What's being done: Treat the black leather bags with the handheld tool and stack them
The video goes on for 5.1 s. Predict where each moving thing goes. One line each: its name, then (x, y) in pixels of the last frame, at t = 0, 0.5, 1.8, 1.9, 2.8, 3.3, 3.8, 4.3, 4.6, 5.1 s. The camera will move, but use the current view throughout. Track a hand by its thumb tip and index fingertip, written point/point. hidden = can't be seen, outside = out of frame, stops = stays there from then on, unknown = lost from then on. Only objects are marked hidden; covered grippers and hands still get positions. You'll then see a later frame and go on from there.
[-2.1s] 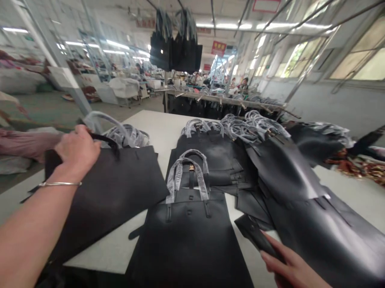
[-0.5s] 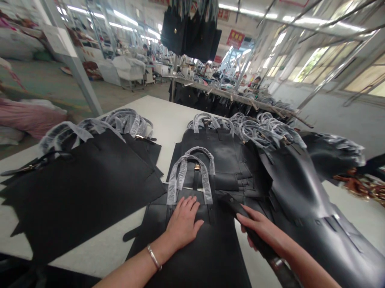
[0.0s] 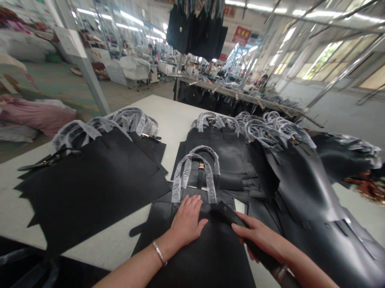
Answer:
black handheld trimming tool with hose: (242, 230) (256, 225) (232, 236) (228, 233) (212, 223) (246, 216) outside outside outside outside
black leather bag with wrapped handle: (194, 246) (194, 246) (205, 261) (205, 259) (218, 248) (221, 250) (223, 254) (223, 253) (220, 252) (228, 249)
left hand: (206, 220)/(205, 202) (211, 218)/(209, 202) (200, 235)/(205, 230) (200, 236)/(205, 230) (212, 237)/(214, 229) (213, 222)/(216, 222) (228, 215)/(223, 208) (226, 211)/(224, 203) (219, 213)/(220, 212) (225, 209)/(222, 205)
right hand: (232, 223)/(226, 213) (244, 217)/(244, 204) (219, 229)/(213, 214) (213, 225)/(208, 212) (199, 216)/(199, 219) (238, 213)/(239, 198) outside/(325, 271) outside outside outside/(283, 276)

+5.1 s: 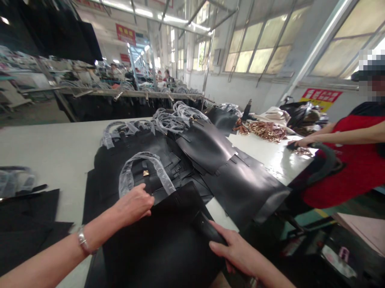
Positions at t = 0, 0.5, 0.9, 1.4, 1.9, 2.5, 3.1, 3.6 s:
black handheld trimming tool with hose: (218, 238) (210, 229) (207, 221) (182, 235) (187, 226) (181, 228) (151, 242) (124, 246)
black leather bag with wrapped handle: (162, 244) (169, 241) (180, 243) (171, 250) (168, 251) (171, 255) (166, 255) (165, 242)
left hand: (151, 211)/(145, 210) (145, 219)/(151, 232) (162, 229)/(163, 222) (166, 236)/(168, 228) (142, 235)/(145, 225) (153, 229)/(162, 233) (167, 236)/(174, 244) (170, 233)/(176, 236)
right hand: (211, 243)/(206, 222) (208, 238)/(207, 218) (205, 231)/(205, 210) (181, 243)/(176, 222) (188, 245)/(183, 213) (181, 247)/(174, 216) (145, 258)/(138, 235) (106, 263)/(112, 257)

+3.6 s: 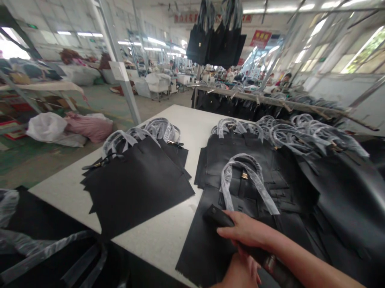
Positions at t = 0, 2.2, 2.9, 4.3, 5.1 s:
black handheld trimming tool with hose: (235, 231) hidden outside (304, 285) (278, 270)
black leather bag with wrapped handle: (253, 260) (242, 269) (239, 271) outside outside
left hand: (263, 258)/(267, 268) (242, 252)/(239, 225) (248, 261)/(243, 228) (231, 233)/(229, 224) (238, 235)/(238, 225)

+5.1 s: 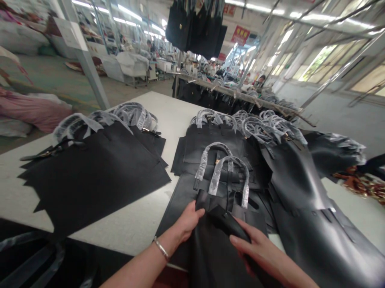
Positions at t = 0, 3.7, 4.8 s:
black leather bag with wrapped handle: (220, 252) (60, 176) (75, 185)
stack of black leather bags: (150, 146) (150, 146) (102, 169)
left hand: (209, 212)/(209, 204) (122, 125)/(117, 120) (113, 205)/(103, 187)

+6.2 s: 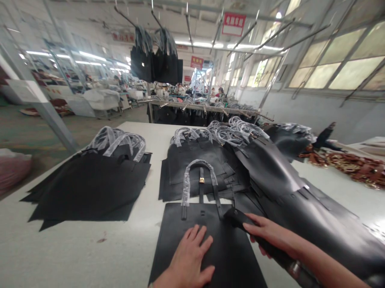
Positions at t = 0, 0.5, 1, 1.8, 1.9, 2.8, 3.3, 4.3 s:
black handheld trimming tool with hose: (256, 234) (239, 226) (243, 217) (229, 224) (223, 233) (211, 216) (197, 232) (193, 230)
black leather bag with gold clasp: (206, 248) (198, 255) (184, 266) (184, 266) (184, 266) (184, 266) (180, 265) (178, 267)
left hand: (213, 272)/(213, 239) outside/(210, 253) (209, 287)/(207, 254) (207, 280)/(205, 252) (210, 277)/(208, 251) (226, 266)/(220, 250) (167, 228)/(163, 226) (171, 215)/(169, 214)
right hand: (243, 222)/(240, 216) (226, 216)/(226, 220) (231, 209)/(228, 206) (216, 219)/(213, 214) (212, 230)/(209, 224) (199, 209)/(199, 208) (191, 236)/(191, 223) (189, 237)/(187, 221)

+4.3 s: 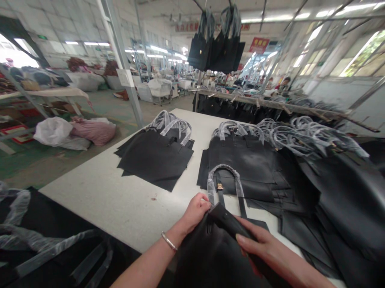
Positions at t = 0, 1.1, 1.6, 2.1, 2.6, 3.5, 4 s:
black handheld trimming tool with hose: (238, 230) hidden (239, 228) (258, 248) (284, 283) outside outside
black leather bag with gold clasp: (220, 256) (214, 248) (231, 255) (247, 266) (248, 279) (249, 280) (249, 265)
left hand: (211, 204)/(209, 202) (190, 217)/(188, 206) (220, 232)/(219, 218) (235, 240)/(230, 221) (232, 258)/(237, 241) outside/(292, 280) (280, 268)/(281, 247)

